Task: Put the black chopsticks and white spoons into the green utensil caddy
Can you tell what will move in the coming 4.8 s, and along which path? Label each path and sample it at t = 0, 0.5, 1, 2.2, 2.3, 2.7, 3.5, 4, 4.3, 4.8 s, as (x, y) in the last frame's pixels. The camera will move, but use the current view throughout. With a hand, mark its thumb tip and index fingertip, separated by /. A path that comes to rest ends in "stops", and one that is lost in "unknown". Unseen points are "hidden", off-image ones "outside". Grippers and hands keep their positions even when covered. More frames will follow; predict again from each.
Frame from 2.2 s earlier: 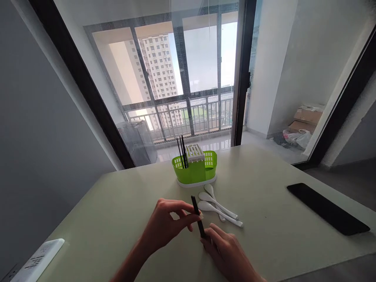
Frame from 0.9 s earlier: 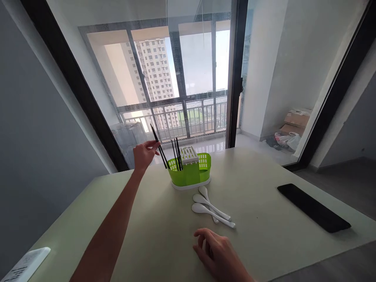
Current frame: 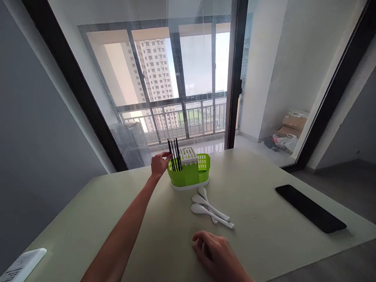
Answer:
white spoon: (211, 214) (211, 214) (211, 214) (198, 209) (195, 211) (175, 218) (168, 223) (170, 224) (169, 227) (166, 233)
white spoon: (209, 207) (209, 207) (209, 207) (192, 202) (187, 204) (159, 215) (138, 227) (111, 244) stops
white spoon: (206, 201) (206, 201) (206, 201) (195, 195) (189, 197) (158, 207) (109, 239) stops
left hand: (172, 154)/(171, 154) (175, 154)/(173, 155) (171, 152)/(167, 152) (159, 182)/(161, 185) (160, 183)/(161, 186) (164, 190)/(165, 193) (169, 205)/(174, 199) stops
right hand: (196, 246)/(193, 246) (197, 246)/(193, 245) (197, 246)/(193, 246) (202, 212)/(198, 200) (199, 213)/(194, 201) (178, 221)/(173, 207) (174, 222)/(163, 214) (176, 222)/(173, 221) (174, 224)/(172, 227) (168, 231)/(169, 235)

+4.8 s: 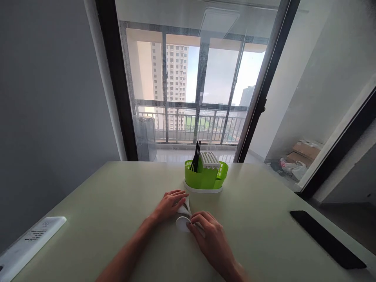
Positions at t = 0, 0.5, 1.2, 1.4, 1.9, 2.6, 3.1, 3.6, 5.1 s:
white spoon: (185, 225) (202, 196) (204, 162) (202, 167) (197, 171) stops
white spoon: (184, 211) (184, 211) (184, 211) (184, 211) (184, 211) (184, 211) (181, 211) (184, 211) (196, 157)
right hand: (190, 222)/(190, 227) (203, 188)/(202, 186) (208, 164)/(203, 159) (205, 168)/(200, 164) (201, 172)/(197, 170) (198, 175)/(195, 170) (189, 213)/(190, 214) (193, 218)/(193, 217) (197, 156)/(198, 158)

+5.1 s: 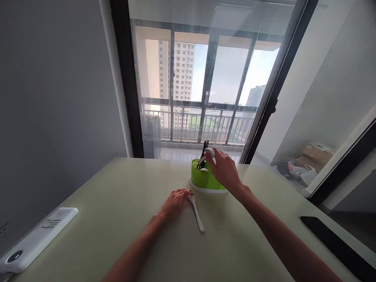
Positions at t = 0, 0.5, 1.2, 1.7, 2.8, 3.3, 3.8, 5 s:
white spoon: (206, 155) (195, 164) (229, 163) stops
white spoon: (196, 211) (196, 211) (194, 213) (201, 211) (197, 157) (195, 160) (222, 159) (222, 159)
green utensil caddy: (211, 176) (211, 176) (211, 176) (211, 176) (211, 176) (211, 176) hidden (238, 169)
left hand: (188, 191)/(196, 195) (188, 192)/(196, 195) (193, 201)/(197, 195) (195, 214)/(193, 203) (199, 156)/(194, 156) (195, 155)/(191, 156) unknown
right hand: (206, 154)/(207, 157) (196, 166)/(197, 167) (201, 168)/(198, 159) (235, 204)/(232, 194) (262, 233)/(256, 224) (260, 232)/(254, 225) (258, 233)/(253, 226) (259, 232)/(252, 231)

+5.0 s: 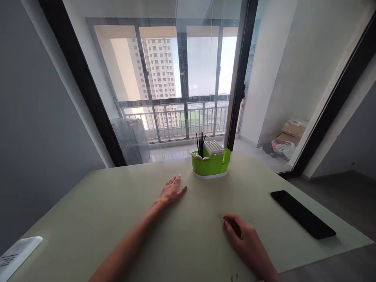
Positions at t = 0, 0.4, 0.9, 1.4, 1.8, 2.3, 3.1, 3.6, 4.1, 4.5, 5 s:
left hand: (187, 187)/(181, 176) (160, 192)/(160, 183) (156, 199)/(158, 190) (156, 199)/(158, 190) unknown
right hand: (227, 223)/(223, 223) (228, 226)/(226, 229) (229, 227)/(228, 230) (228, 227)/(228, 230) (229, 228)/(228, 230) (229, 228)/(228, 230) (229, 228)/(229, 230) (229, 228)/(229, 230) (209, 230)/(206, 213) (202, 221)/(201, 206) (195, 212)/(195, 199)

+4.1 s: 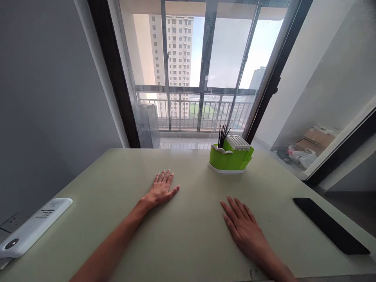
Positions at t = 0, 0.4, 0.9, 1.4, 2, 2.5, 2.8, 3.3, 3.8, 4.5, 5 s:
right hand: (224, 219)/(221, 203) (218, 209)/(216, 195) (210, 200)/(210, 188) (209, 198)/(210, 186) unknown

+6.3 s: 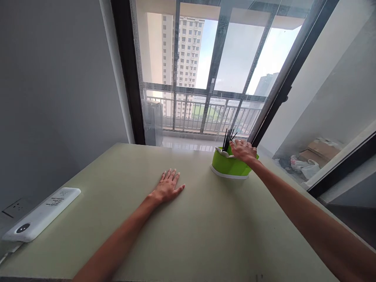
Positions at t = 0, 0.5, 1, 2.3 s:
green utensil caddy: (234, 162) (227, 165) (215, 172) (210, 173)
right hand: (231, 141)/(236, 140) (221, 145)/(228, 142) (205, 150)/(215, 147) (227, 225)/(221, 225)

